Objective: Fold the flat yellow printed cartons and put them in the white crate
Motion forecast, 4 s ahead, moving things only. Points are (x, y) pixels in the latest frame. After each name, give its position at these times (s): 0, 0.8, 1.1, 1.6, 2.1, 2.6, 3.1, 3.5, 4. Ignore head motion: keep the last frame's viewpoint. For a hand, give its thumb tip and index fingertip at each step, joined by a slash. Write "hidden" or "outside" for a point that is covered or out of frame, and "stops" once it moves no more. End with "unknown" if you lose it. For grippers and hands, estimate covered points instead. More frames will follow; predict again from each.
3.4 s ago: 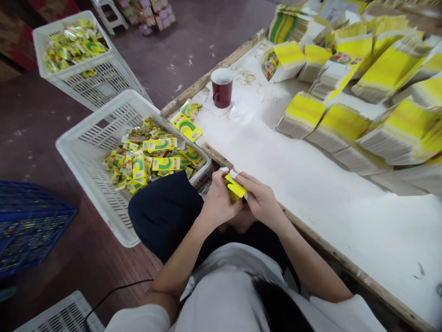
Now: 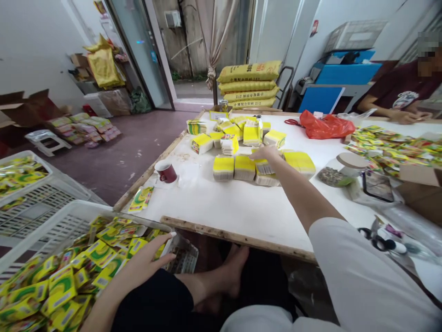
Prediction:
stack of flat yellow cartons: (265, 163) (251, 163) (229, 198) (230, 203) (235, 203) (236, 200) (234, 199) (232, 197) (228, 197)
left hand: (172, 251)/(174, 235) (171, 260)/(174, 244) (170, 253)/(172, 243) (197, 207)/(185, 202) (194, 205)/(184, 201) (192, 207)/(182, 201) (190, 209)/(184, 203) (189, 210)/(185, 205) (190, 211)/(188, 206)
right hand: (246, 157)/(260, 145) (252, 161)/(253, 140) (232, 205)/(223, 180) (227, 207)/(223, 179) (226, 206)/(223, 179) (225, 204)/(224, 180) (224, 202)/(223, 182) stops

